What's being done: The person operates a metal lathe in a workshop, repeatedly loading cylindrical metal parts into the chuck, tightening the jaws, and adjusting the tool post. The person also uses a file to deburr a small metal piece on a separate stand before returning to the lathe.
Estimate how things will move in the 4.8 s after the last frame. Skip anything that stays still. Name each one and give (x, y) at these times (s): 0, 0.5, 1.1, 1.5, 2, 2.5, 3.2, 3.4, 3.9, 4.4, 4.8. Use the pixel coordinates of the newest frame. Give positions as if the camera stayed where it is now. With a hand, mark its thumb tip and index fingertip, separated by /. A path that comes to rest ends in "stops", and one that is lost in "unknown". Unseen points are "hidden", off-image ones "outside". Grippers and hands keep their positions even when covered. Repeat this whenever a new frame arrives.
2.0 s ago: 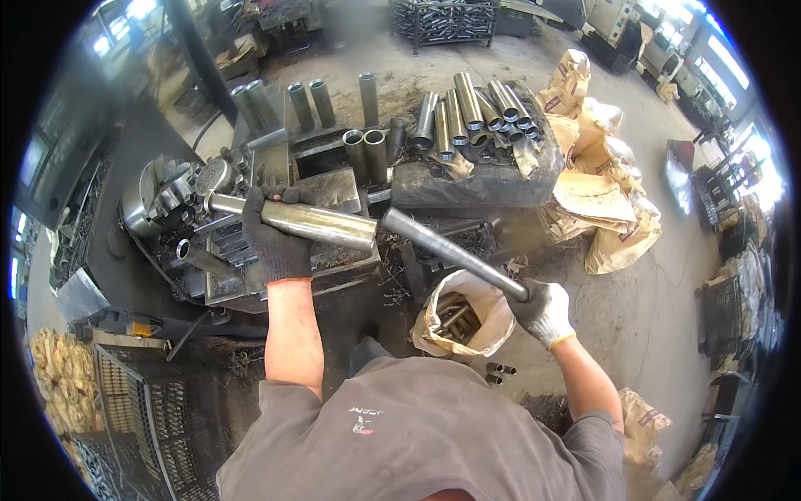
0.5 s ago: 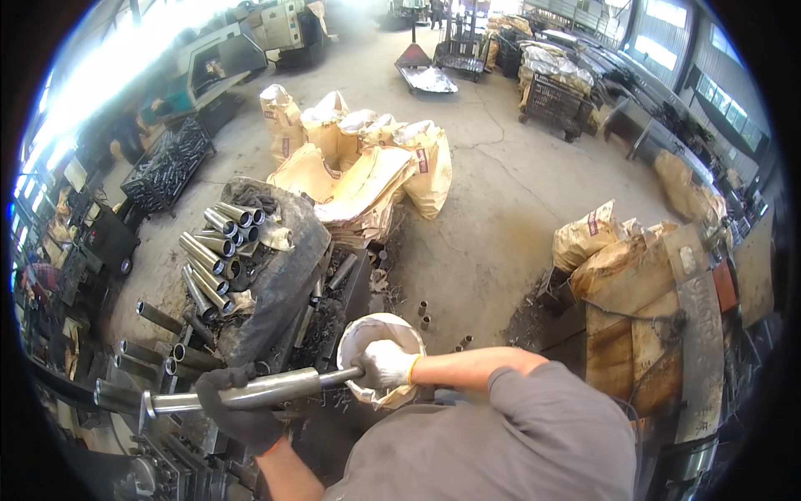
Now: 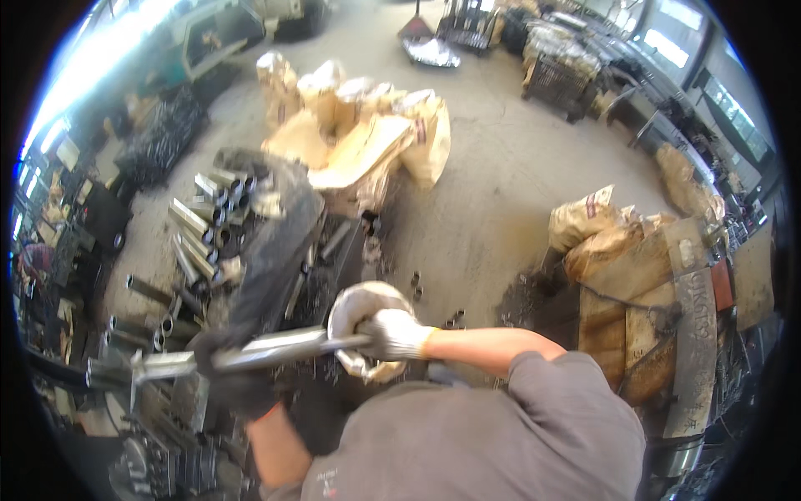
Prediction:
long steel rod: (344, 342) (372, 343) (385, 296) (345, 344) (334, 313) (325, 285) (295, 295) stops
shiny steel tube: (269, 351) (296, 341) (302, 352) hidden hidden hidden hidden hidden hidden hidden hidden
flanged steel plug gauge: (160, 366) (180, 325) (285, 332) (334, 393) (332, 405) (338, 410) (368, 365) (404, 361) (457, 343) (471, 342) (462, 337)
left hand: (193, 341)/(217, 338) (224, 321)/(247, 320) (314, 342)/(316, 343) (343, 403)/(335, 408) (341, 413)/(334, 421) (345, 416)/(340, 422) (376, 372)/(371, 373) (403, 364)/(397, 362) (396, 336)/(394, 340) (413, 359)/(406, 359) (410, 358)/(404, 355)
right hand: (366, 345)/(366, 339) (377, 352)/(386, 349) (397, 332)/(404, 342) (367, 370)/(377, 377) (325, 329)/(331, 342) (310, 319)/(308, 317) (380, 359)/(365, 347) (415, 354)/(412, 352) (453, 353)/(451, 349) (461, 356)/(458, 355) (451, 350)/(450, 350)

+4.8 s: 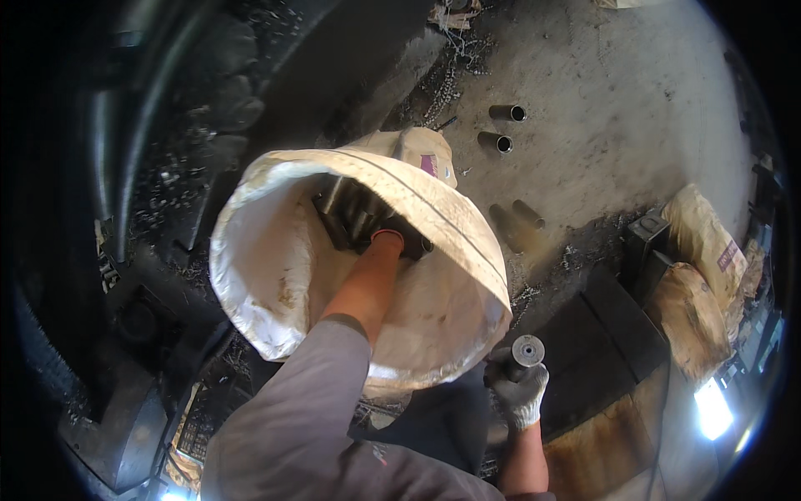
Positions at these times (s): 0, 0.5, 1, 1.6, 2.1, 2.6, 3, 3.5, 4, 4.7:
flanged steel plug gauge: (526, 356) (493, 380) (417, 417) (418, 414) (434, 426) (474, 392) (270, 399) (275, 406) (297, 405) outside
shiny steel tube: hidden (363, 283) (341, 333) (357, 334) (337, 242) hidden hidden hidden hidden hidden
pair of steel tubes: (502, 128) (502, 128) (502, 128) (502, 128) (502, 128) (502, 128) (502, 128) (497, 131) (602, 199) (257, 438)
left hand: (414, 251)/(408, 232) (359, 230)/(383, 235) (315, 281)/(333, 296) (371, 307)/(364, 310) (330, 197)/(335, 208) (459, 403)/(484, 348) (319, 403)/(319, 403) (308, 415)/(307, 406) (324, 416)/(299, 374) outside
right hand: (492, 363)/(490, 359) (473, 396)/(495, 357) (412, 418)/(427, 385) (405, 418)/(418, 383) (433, 434)/(445, 406) (459, 405)/(476, 368) (520, 154)/(531, 129) (496, 138)/(502, 135) (617, 253)/(623, 236) (238, 423)/(247, 397)

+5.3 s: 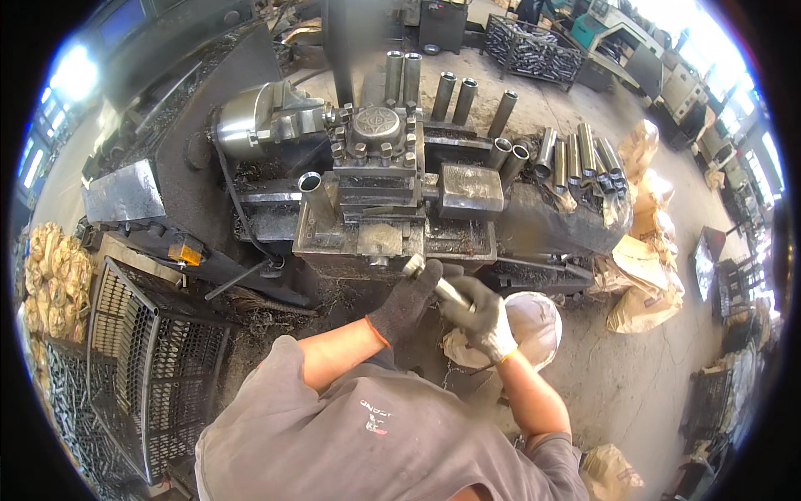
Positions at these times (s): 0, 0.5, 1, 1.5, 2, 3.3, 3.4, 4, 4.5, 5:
flanged steel plug gauge: (438, 284) (385, 226) (381, 224) (377, 221) stops
T-handle socket wrench: hidden hidden hidden hidden (130, 137) (182, 86) (180, 88) (175, 95) (304, 47) (342, 74)
left hand: (439, 271)/(454, 281) (371, 314)/(376, 307) (409, 339)/(412, 339) (461, 431)/(458, 420) (278, 265)/(275, 249) (164, 102)/(164, 101) (162, 105)/(161, 103) (146, 100)/(152, 88) (303, 59)/(316, 48) (350, 88)/(356, 81)
right hand: (445, 303)/(448, 285) (377, 228)/(393, 224) (506, 329)/(513, 330) outside (485, 429)/(482, 418) (357, 229)/(351, 220) (356, 227)/(350, 219) (358, 208)/(356, 197) (365, 82)/(363, 65) (379, 108)/(381, 109)

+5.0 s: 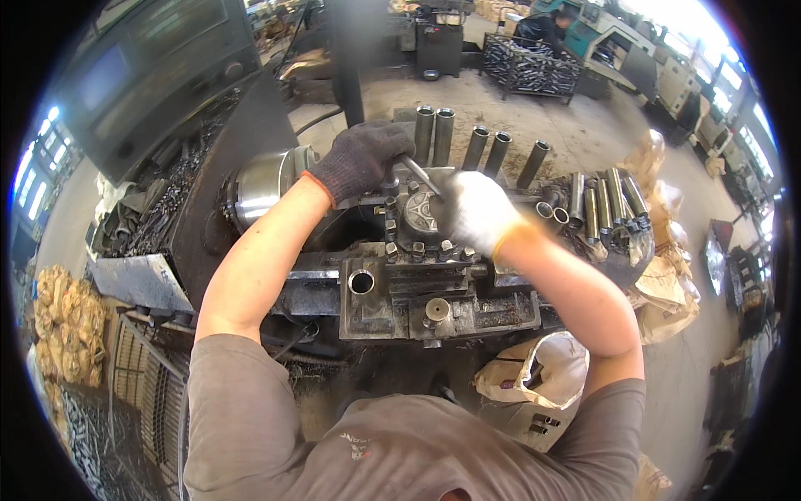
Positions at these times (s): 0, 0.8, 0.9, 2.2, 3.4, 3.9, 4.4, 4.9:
T-handle socket wrench: (414, 169) hidden hidden (387, 152) (471, 143) hidden hidden hidden
left hand: (400, 162)/(407, 154) (410, 104)/(418, 124) (405, 104)/(418, 123) (349, 182)/(359, 175) (437, 116)/(436, 123) (402, 97)/(409, 107) (412, 133)/(414, 130) (319, 234)/(329, 233)
right hand: (442, 194)/(441, 190) (490, 179)/(501, 181) (491, 169)/(506, 173) (325, 267)/(343, 248) (506, 172)/(507, 160) (501, 147)/(505, 144) (471, 116)/(476, 118) (333, 191)/(330, 190)

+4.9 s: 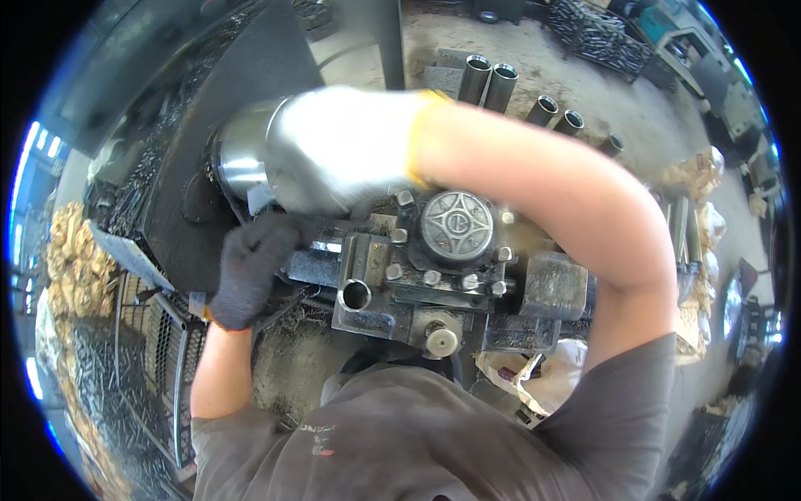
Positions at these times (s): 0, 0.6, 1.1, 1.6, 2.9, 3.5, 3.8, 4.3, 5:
T-handle socket wrench: hidden (524, 142) (532, 138) (532, 120) (532, 120) (532, 120) (532, 120) hidden hidden
square-shank lathe cutting tool: hidden (413, 191) (412, 176) (314, 208) outside outside outside outside outside
left hand: (301, 231)/(316, 226) (425, 199)/(435, 187) (417, 178)/(419, 165) (304, 209)/(316, 188) outside outside outside outside outside
right hand: (318, 181)/(318, 173) (558, 148)/(551, 117) (561, 141)/(552, 124) (406, 227)/(371, 156) outside/(540, 482) outside/(549, 493) outside/(554, 491) outside/(570, 500) outside

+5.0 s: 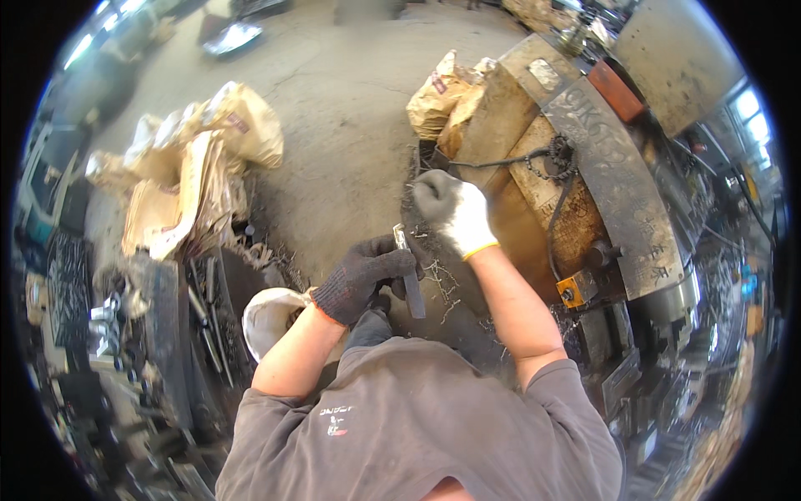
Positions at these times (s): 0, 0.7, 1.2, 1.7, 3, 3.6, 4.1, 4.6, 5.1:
square-shank lathe cutting tool: (408, 271) (511, 153) (530, 76) (556, 48) (566, 42) stops
square-shank lathe cutting tool: hidden hidden hidden hidden (609, 80) (587, 27) (550, 12) (569, 65) (577, 63)
left hand: (409, 260)/(419, 259) (499, 144)/(508, 136) (510, 78)/(514, 67) (545, 52)/(546, 45) (597, 69)/(598, 68) (573, 20)/(573, 16) (533, 8)/(530, 4) (550, 57)/(547, 51) (563, 59)/(557, 53)
right hand: (418, 187)/(418, 188) (508, 195)/(507, 204) (537, 128)/(548, 117) (538, 99)/(546, 92) (538, 100)/(542, 105) (539, 107)/(541, 110) (540, 98)/(544, 99) (537, 93)/(544, 93) (535, 92)/(539, 94)

